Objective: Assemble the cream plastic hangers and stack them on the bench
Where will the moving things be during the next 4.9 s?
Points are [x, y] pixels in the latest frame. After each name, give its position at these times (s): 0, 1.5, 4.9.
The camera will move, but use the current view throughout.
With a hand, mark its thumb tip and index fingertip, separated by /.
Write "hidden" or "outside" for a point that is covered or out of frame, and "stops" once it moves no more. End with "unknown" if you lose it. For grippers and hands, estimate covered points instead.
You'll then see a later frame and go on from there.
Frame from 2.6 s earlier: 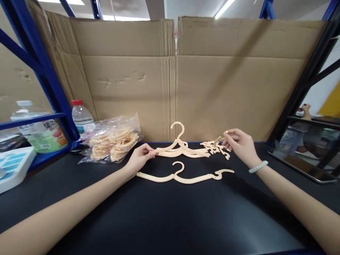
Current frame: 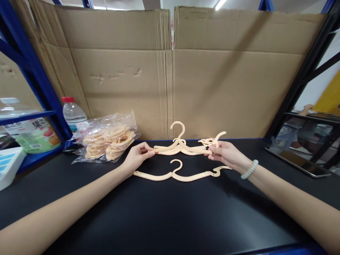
cream plastic hanger body: [178, 142] [170, 181] [178, 171]
small cream hanger end clip: [217, 139] [225, 169] [225, 169]
left hand: [157, 152]/[150, 153] [144, 191]/[148, 183] [161, 165]/[164, 154]
right hand: [206, 148]/[210, 149] [210, 171]/[209, 168] unknown

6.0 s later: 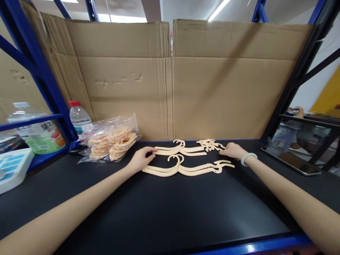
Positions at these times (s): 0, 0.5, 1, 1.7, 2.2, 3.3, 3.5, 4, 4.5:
cream plastic hanger body: [178, 151] [178, 151] [178, 145] [179, 142] [180, 143] [179, 141] [179, 140] [177, 141] [178, 148]
small cream hanger end clip: [220, 147] [222, 147] [219, 142] [214, 134] [212, 141] [215, 139] [218, 138] [214, 134] [222, 143]
left hand: [155, 154]/[157, 151] [157, 156]/[157, 156] [157, 152]/[152, 153] [159, 154]/[152, 155] [159, 154]/[152, 155] [159, 154]/[151, 155] [160, 153]/[153, 155] [160, 157]/[163, 156] [157, 158]/[152, 160]

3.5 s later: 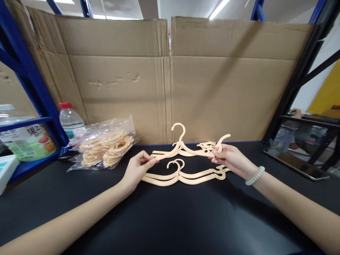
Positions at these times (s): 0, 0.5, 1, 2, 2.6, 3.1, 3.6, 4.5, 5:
cream plastic hanger body: [180, 144] [177, 145] [178, 153] [180, 185] [178, 182] [178, 180] stops
small cream hanger end clip: [221, 142] [217, 138] [226, 147] [228, 178] [237, 178] [232, 172] [228, 170] [225, 171] [227, 173]
left hand: [158, 159]/[151, 162] [159, 164]/[162, 162] [156, 166]/[150, 167] [170, 193]/[170, 187] [171, 189]/[177, 178] [169, 187]/[175, 175] [170, 187]/[176, 174] [174, 192]/[178, 173] [173, 190]/[178, 173]
right hand: [209, 153]/[215, 153] [209, 151]/[210, 150] [227, 145]/[224, 145] [221, 169]/[220, 167] [193, 188]/[186, 171] [192, 188]/[185, 173] [191, 185]/[183, 173] stops

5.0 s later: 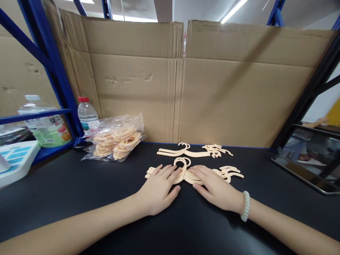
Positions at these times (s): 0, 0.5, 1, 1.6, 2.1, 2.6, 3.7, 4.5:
left hand: [178, 187]/[183, 171] [175, 183]/[184, 176] [186, 212]/[188, 215] [182, 208]/[194, 205] [182, 208]/[194, 206] [183, 209]/[194, 208] [159, 157]/[164, 156] [159, 157]/[157, 159]
right hand: [196, 184]/[187, 173] [195, 186]/[188, 173] [194, 210]/[198, 213] [198, 200]/[196, 206] [196, 199]/[196, 205] [198, 197]/[197, 204] [230, 152]/[226, 151] [240, 159]/[235, 156]

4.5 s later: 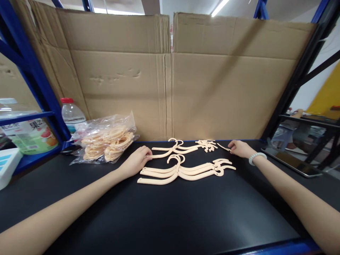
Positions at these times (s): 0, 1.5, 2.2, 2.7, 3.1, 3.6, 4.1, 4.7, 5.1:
cream plastic hanger body: [173, 149] [176, 143] [180, 144] [179, 144] [177, 143] [178, 142] [174, 142] [178, 174] [178, 180]
small cream hanger end clip: [225, 148] [220, 143] [217, 144] [219, 141] [220, 140] [219, 139] [221, 137] [224, 164] [231, 179]
left hand: [152, 156]/[150, 158] [154, 152]/[150, 155] [154, 153]/[151, 155] [155, 154]/[151, 156] [155, 155]/[151, 157] [160, 159]/[159, 158] [156, 157]/[154, 158] [153, 182]/[149, 187] [150, 188]/[150, 189]
right hand: [232, 152]/[228, 149] [210, 149]/[211, 150] [208, 155]/[215, 155] [206, 154]/[214, 152] [206, 153]/[214, 151] [208, 149]/[212, 148] [212, 141]/[211, 144] [226, 164]/[223, 163] [216, 163]/[215, 163]

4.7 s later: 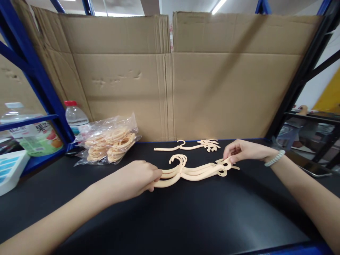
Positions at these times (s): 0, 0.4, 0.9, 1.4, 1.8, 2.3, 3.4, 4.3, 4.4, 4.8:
cream plastic hanger body: [180, 174] [180, 174] [180, 174] [182, 170] [182, 169] stops
small cream hanger end clip: [227, 164] [235, 180] [238, 170] [233, 164] [231, 163] [231, 162] [228, 159] [225, 161] stops
left hand: [155, 183]/[151, 188] [153, 189]/[153, 189] [189, 229]/[188, 184] [186, 210]/[187, 175] [184, 208]/[185, 174] [184, 207]/[184, 173] [182, 208]/[195, 195] [183, 208]/[198, 197] stops
right hand: [229, 164]/[227, 163] [218, 163]/[218, 163] [199, 193]/[189, 169] [200, 180]/[190, 168] [200, 179]/[191, 168] [199, 179]/[191, 165] [201, 175]/[192, 168] [194, 190]/[194, 195] stops

